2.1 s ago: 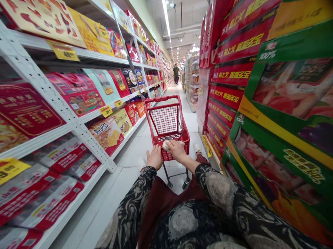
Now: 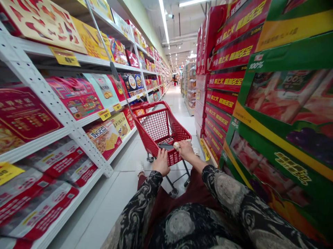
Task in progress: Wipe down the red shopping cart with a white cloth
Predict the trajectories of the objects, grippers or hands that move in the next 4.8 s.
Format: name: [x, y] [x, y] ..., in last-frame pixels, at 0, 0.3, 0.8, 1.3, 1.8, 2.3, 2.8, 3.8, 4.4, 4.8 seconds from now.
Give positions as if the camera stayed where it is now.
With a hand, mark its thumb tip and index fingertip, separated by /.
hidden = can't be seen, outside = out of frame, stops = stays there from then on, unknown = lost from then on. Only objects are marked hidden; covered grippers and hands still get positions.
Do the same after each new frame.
red shopping cart: [162, 133] [162, 134] [159, 134] [160, 135] [158, 134] [154, 137] [150, 139] [147, 141] stops
white cloth: [177, 146] [173, 149] [171, 151] [176, 150] [181, 148] [174, 151] [173, 152] [179, 144] [181, 142] [168, 145]
left hand: [167, 167]/[167, 151] [168, 165]/[170, 150] [163, 160]/[167, 148] [165, 157]/[168, 147] [171, 158]/[172, 148] [167, 159]/[169, 147] [159, 158]/[161, 145] [156, 157]/[156, 144] [154, 156]/[152, 143] [155, 158]/[153, 144]
right hand: [180, 148]/[177, 145] [176, 150]/[173, 149] [173, 154]/[171, 153] [179, 152]/[176, 151] [184, 150]/[181, 150] [177, 154]/[173, 149] [176, 154]/[172, 150] [181, 147]/[178, 143] [183, 144]/[180, 141] [172, 147]/[167, 142]

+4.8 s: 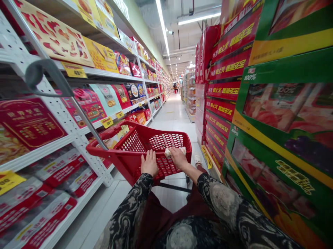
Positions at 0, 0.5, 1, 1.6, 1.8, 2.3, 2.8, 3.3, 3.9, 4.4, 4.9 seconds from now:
red shopping cart: [149, 149] [152, 148] [154, 148] stops
white cloth: [169, 152] [182, 147] [172, 149] [164, 150] [170, 149] [171, 150] [163, 150] [165, 151] [163, 139] [148, 140] [142, 151]
left hand: [156, 166]/[154, 151] [149, 160]/[149, 148] [152, 161]/[152, 148] [152, 162]/[152, 149] [153, 162]/[152, 149] [154, 162]/[152, 149] [154, 162]/[152, 149] [155, 161]/[153, 149] [159, 148]/[155, 140] [152, 141]/[151, 139] [146, 153]/[149, 147]
right hand: [173, 155]/[169, 149] [185, 149]/[182, 145] [176, 151]/[172, 145] [167, 152]/[164, 146] [172, 151]/[169, 147] [173, 151]/[170, 148] [167, 153]/[164, 148] [169, 152]/[166, 148] [166, 141]/[166, 137] [155, 146]/[153, 139] [174, 153]/[170, 147]

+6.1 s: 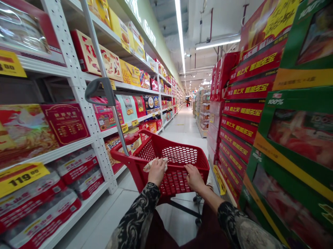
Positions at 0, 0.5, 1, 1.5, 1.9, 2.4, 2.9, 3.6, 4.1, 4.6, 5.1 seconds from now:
red shopping cart: [166, 163] [165, 164] [164, 163] [163, 164] [162, 164] [163, 163] [163, 164] [166, 164] [166, 162] [170, 162] [174, 163]
white cloth: [157, 164] [161, 165] [162, 165] [173, 167] [171, 164] [178, 164] [198, 168] [183, 167] [204, 165] [179, 162] [169, 161]
left hand: [161, 166]/[164, 160] [164, 168]/[168, 162] [166, 168]/[170, 162] [170, 168]/[173, 160] [167, 165]/[172, 161] [154, 167]/[157, 160] [155, 174]/[158, 162] [155, 173]/[157, 161] [153, 173]/[154, 160] [160, 175]/[159, 160] [162, 174]/[162, 159]
right hand: [189, 175]/[184, 166] [189, 176]/[183, 166] [188, 176]/[183, 166] [176, 171]/[171, 159] [175, 167]/[171, 162] [183, 166]/[179, 157] [203, 172]/[196, 165] [188, 171]/[181, 163] [209, 170]/[204, 162] [185, 169]/[180, 161] [175, 167]/[170, 160]

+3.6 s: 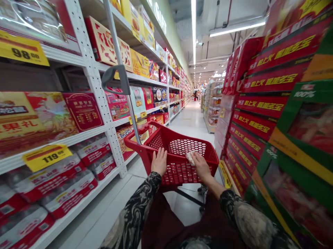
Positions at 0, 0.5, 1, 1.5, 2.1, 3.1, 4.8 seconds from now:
red shopping cart: [175, 154] [175, 152] [179, 153] [183, 153] [179, 152] [176, 154] [165, 149]
white cloth: [191, 158] [212, 158] [187, 153] [177, 152] [137, 115] [137, 142] [181, 156]
left hand: [165, 161]/[167, 150] [163, 161]/[164, 149] [170, 164]/[169, 149] [171, 163]/[172, 149] [147, 145]/[140, 132] [137, 161]/[131, 148] [148, 167]/[147, 163]
right hand: [196, 162]/[190, 154] [217, 163]/[212, 155] [193, 160]/[188, 152] [184, 157]/[179, 151] [142, 117]/[136, 111] [139, 148]/[137, 145] [183, 157]/[182, 156]

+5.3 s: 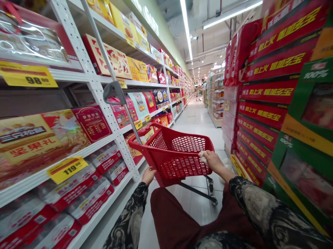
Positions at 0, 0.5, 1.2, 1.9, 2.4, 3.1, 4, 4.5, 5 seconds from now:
white cloth: [203, 156] [170, 151] [166, 161] [182, 154] [199, 160] [187, 156] [182, 167] [173, 165] [160, 156]
right hand: [205, 157]/[203, 156] [173, 153]/[169, 150] [168, 163]/[163, 162] [183, 157]/[178, 155] [200, 163]/[196, 161] [188, 159]/[183, 156] [182, 169]/[177, 167] [174, 168]/[169, 166] [160, 159]/[156, 157]

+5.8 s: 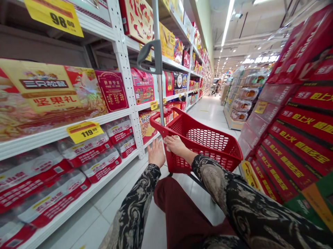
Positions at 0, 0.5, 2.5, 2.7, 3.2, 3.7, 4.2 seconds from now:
red shopping cart: [196, 143] [196, 142] [208, 149] [210, 150] [221, 152] [225, 152] [229, 151]
white cloth: [169, 145] [173, 136] [240, 153] [222, 149] [235, 153] [214, 147] [219, 144]
left hand: [162, 152]/[161, 141] [166, 151]/[166, 139] [195, 142]/[195, 144] [203, 144]/[201, 145] [201, 142]/[202, 133] [203, 141]/[197, 142] [213, 144]/[209, 142]
right hand: [167, 146]/[165, 144] [174, 138]/[170, 134] [241, 154]/[236, 153] [226, 151]/[219, 149] [236, 150]/[232, 150] [216, 150]/[210, 143] [223, 146]/[216, 139]

